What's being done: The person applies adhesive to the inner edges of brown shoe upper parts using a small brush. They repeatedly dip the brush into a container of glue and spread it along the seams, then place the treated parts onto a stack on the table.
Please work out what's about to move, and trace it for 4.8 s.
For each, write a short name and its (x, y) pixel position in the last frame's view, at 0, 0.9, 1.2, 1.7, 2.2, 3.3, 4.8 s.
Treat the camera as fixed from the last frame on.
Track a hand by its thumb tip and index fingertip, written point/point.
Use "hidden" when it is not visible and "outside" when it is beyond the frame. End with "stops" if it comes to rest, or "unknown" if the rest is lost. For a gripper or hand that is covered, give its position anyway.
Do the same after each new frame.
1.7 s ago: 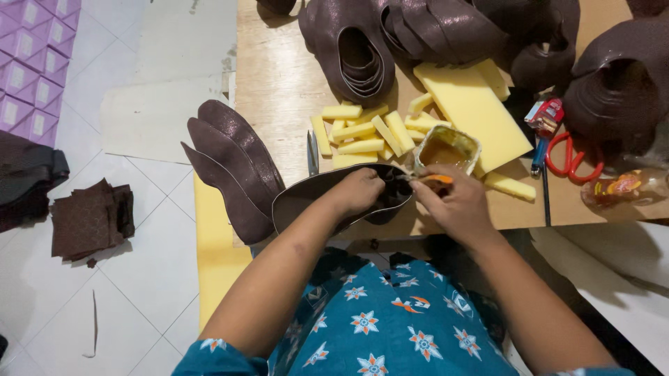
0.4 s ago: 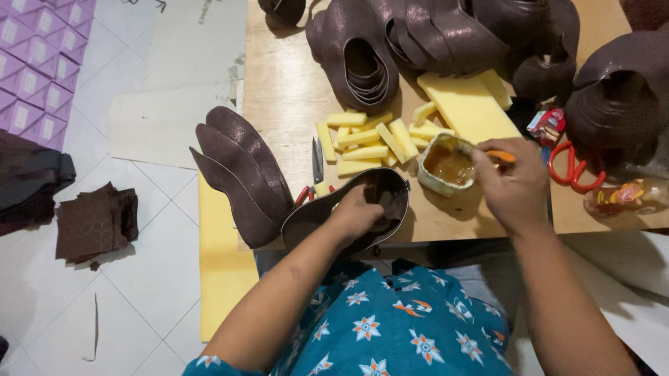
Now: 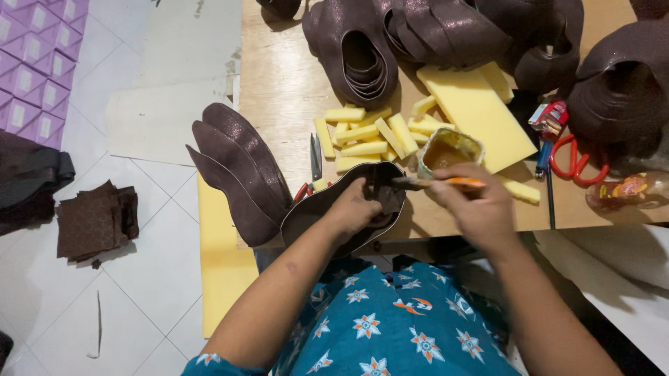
orange-handled glue brush: (439, 183) (407, 187) (408, 188) (413, 186) (417, 193) (416, 203) (419, 210)
left hand: (381, 207)/(381, 187) (380, 208)/(385, 184) (379, 211)/(384, 188) (383, 213)/(386, 186) (382, 214)/(382, 180) (371, 188)/(374, 195) (378, 182)/(380, 192)
right hand: (439, 187)/(442, 177) (407, 195)/(407, 181) (406, 199)/(406, 186) (413, 195)/(413, 184) (413, 196)/(414, 191) (408, 208)/(408, 201) (412, 216)/(413, 208)

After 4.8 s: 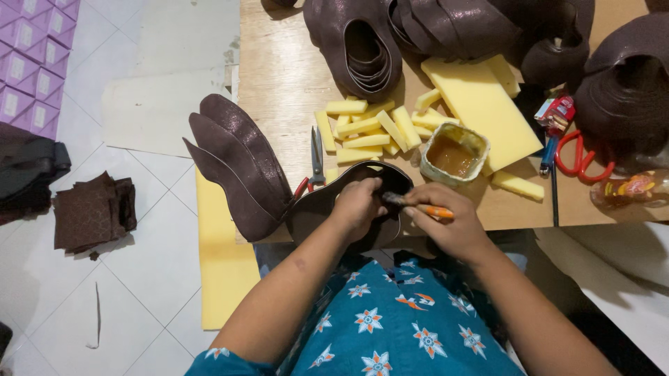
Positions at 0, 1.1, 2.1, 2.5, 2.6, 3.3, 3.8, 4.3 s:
orange-handled glue brush: (420, 207) (423, 200) (438, 198) (433, 205) (430, 210) (398, 192) (508, 83) outside
brown shoe upper: (340, 205) (342, 207) (341, 207) (343, 206) (343, 206) (345, 221) (396, 59) outside
left hand: (378, 177)/(381, 187) (389, 180)/(397, 190) (390, 180)/(396, 180) (385, 185)/(392, 189) (382, 184)/(386, 188) (409, 203)/(414, 206) (379, 193)/(372, 167) (396, 202)/(382, 175)
right hand: (413, 213)/(414, 204) (408, 197)/(416, 194) (428, 201)/(432, 193) (422, 208)/(423, 199) (422, 217)/(422, 208) (390, 199)/(388, 182) (477, 88)/(476, 80) outside

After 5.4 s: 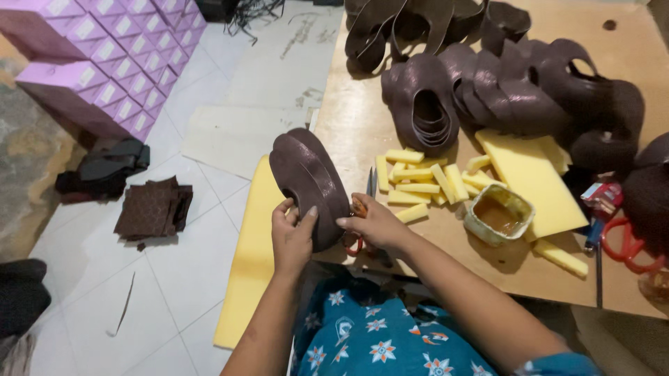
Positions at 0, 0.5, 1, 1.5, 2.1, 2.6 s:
orange-handled glue brush: (359, 211) (379, 170) (389, 159) (444, 249) (442, 252) (458, 247)
brown shoe upper: (306, 201) (326, 195) (344, 204) (401, 178) (369, 223) (363, 226)
nested stack of brown shoe uppers: (318, 169) (344, 136) (370, 118) (378, 119) stops
yellow foam strip: (378, 213) (378, 213) (378, 213) (378, 225) (415, 214) hidden
left hand: (313, 209)/(294, 198) (313, 196)/(306, 182) (332, 204)/(331, 194) (379, 232)/(376, 224) (418, 225)/(416, 222) (437, 241)/(428, 228)
right hand: (342, 223)/(352, 199) (364, 184)/(374, 160) (379, 161)/(380, 145) (434, 252)/(426, 235) (432, 248)/(428, 234) (437, 229)/(433, 229)

